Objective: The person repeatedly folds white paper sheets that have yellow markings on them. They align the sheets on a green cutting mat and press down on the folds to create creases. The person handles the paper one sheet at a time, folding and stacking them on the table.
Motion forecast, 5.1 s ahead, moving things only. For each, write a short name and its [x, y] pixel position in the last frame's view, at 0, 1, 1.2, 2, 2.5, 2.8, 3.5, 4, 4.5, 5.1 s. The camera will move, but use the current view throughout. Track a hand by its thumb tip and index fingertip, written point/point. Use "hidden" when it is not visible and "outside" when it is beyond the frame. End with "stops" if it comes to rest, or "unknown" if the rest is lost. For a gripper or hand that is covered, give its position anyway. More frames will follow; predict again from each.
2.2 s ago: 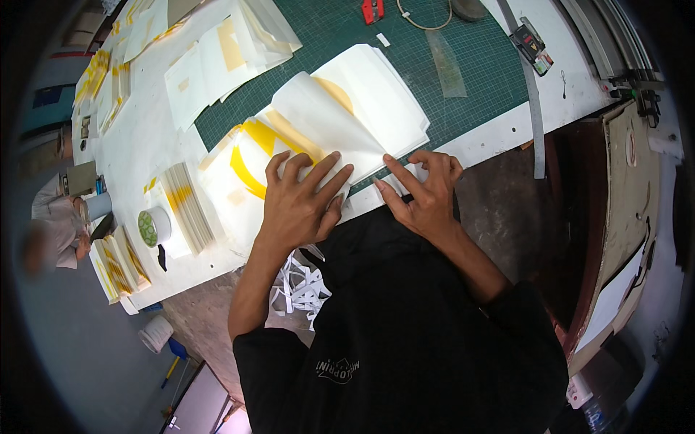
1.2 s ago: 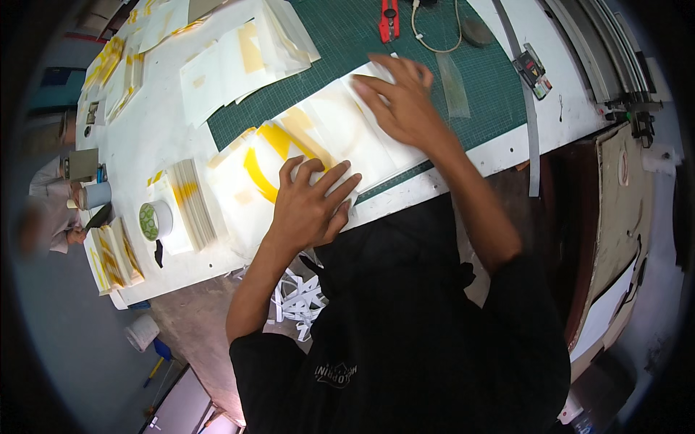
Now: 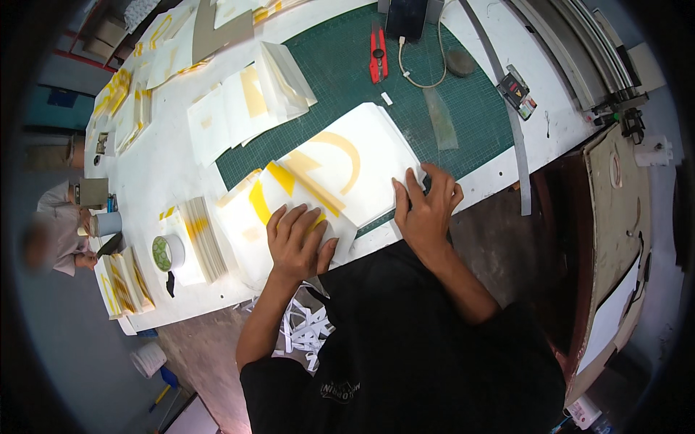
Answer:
white paper sheet with yellow marking: [306, 200] [310, 179] hidden hidden hidden hidden hidden hidden hidden hidden
white paper sheet with yellow marking: [350, 168] [342, 173] [337, 168] [338, 174] stops
left hand: [332, 235]/[323, 223] [337, 228]/[332, 208] [337, 233]/[348, 202] [337, 241]/[353, 213] stops
right hand: [397, 185]/[411, 173] [380, 213]/[386, 194] [372, 224]/[363, 210] [390, 224]/[385, 207] [386, 227]/[381, 209] [385, 227]/[384, 207] [386, 227]/[383, 207] [389, 225]/[389, 205] [390, 225]/[390, 203] [341, 152]/[342, 132]

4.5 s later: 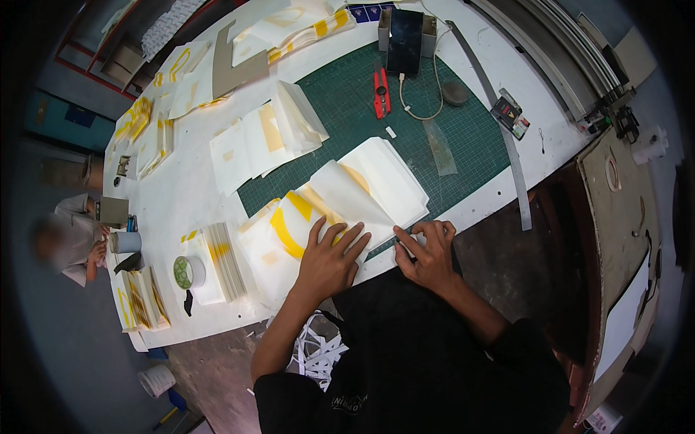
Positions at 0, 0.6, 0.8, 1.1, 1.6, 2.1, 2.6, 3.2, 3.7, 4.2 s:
white paper sheet with yellow marking: [351, 201] [347, 202] [347, 200] [350, 199] [330, 217] [333, 216] [336, 210] [335, 214] stops
left hand: [352, 262]/[368, 235] [352, 261]/[368, 235] [353, 262]/[368, 235] [353, 263]/[368, 234] [335, 254]/[339, 227] [334, 250]/[334, 222] [339, 247]/[337, 219] [339, 247]/[332, 218] [339, 248]/[325, 217] [339, 247]/[324, 213]
right hand: [399, 248]/[398, 228] [352, 183]/[353, 165] [365, 177]/[368, 162] [382, 229]/[390, 220] [357, 263]/[356, 242] [360, 257]/[363, 243] [359, 247]/[364, 232] [358, 252]/[361, 239] stops

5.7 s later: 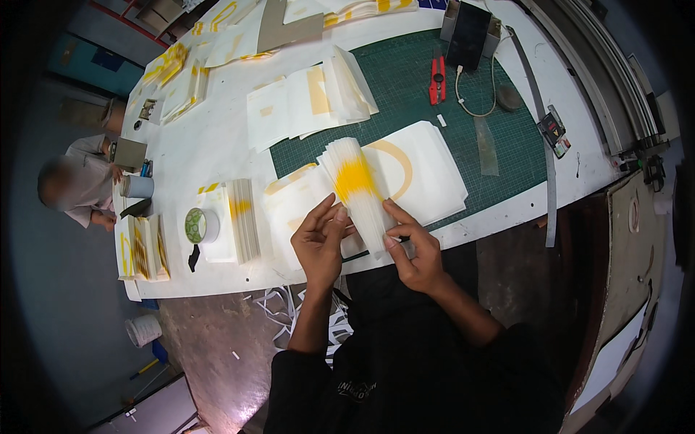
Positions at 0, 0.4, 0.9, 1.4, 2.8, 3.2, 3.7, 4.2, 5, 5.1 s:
white paper sheet with yellow marking: [359, 190] [356, 192] [350, 193] [350, 203] [348, 206] [347, 204] [346, 204] hidden hidden hidden
white paper sheet with yellow marking: [413, 176] [413, 176] [413, 176] [413, 176] [405, 178] [405, 176] [406, 173] [387, 179] [390, 183] [391, 184]
stack of folded white and yellow sheets: [347, 182] [343, 185] [336, 187] [331, 180] [325, 182] stops
left hand: [340, 211]/[332, 193] [345, 212]/[336, 197] [353, 206]/[334, 194] [386, 205]/[386, 192] [375, 205]/[376, 191] [377, 204]/[377, 191] [377, 207]/[379, 187] [367, 207]/[377, 176] [367, 213]/[384, 193] [367, 213]/[384, 194]
right hand: [386, 241]/[389, 233] [367, 249]/[367, 227] [367, 251]/[362, 231] [365, 256]/[365, 240] [432, 195]/[455, 179] [430, 196]/[448, 183] [428, 201]/[442, 181] [414, 226]/[413, 191] [411, 234]/[418, 205] [418, 230]/[421, 210]

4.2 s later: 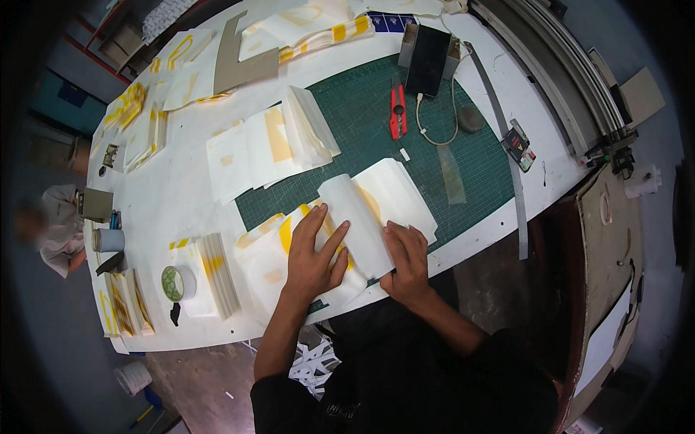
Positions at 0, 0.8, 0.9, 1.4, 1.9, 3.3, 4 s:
left hand: [339, 251]/[345, 222] [339, 256]/[354, 234] [339, 255]/[354, 235] [349, 257]/[355, 237] [349, 256]/[355, 238] [367, 281]/[372, 261] [368, 279]/[374, 258]
right hand: [387, 262]/[383, 231] [385, 271]/[389, 243] [392, 266]/[392, 247] [391, 254]/[396, 239] [394, 271]/[400, 259] [392, 275]/[398, 257] [397, 273]/[403, 255]

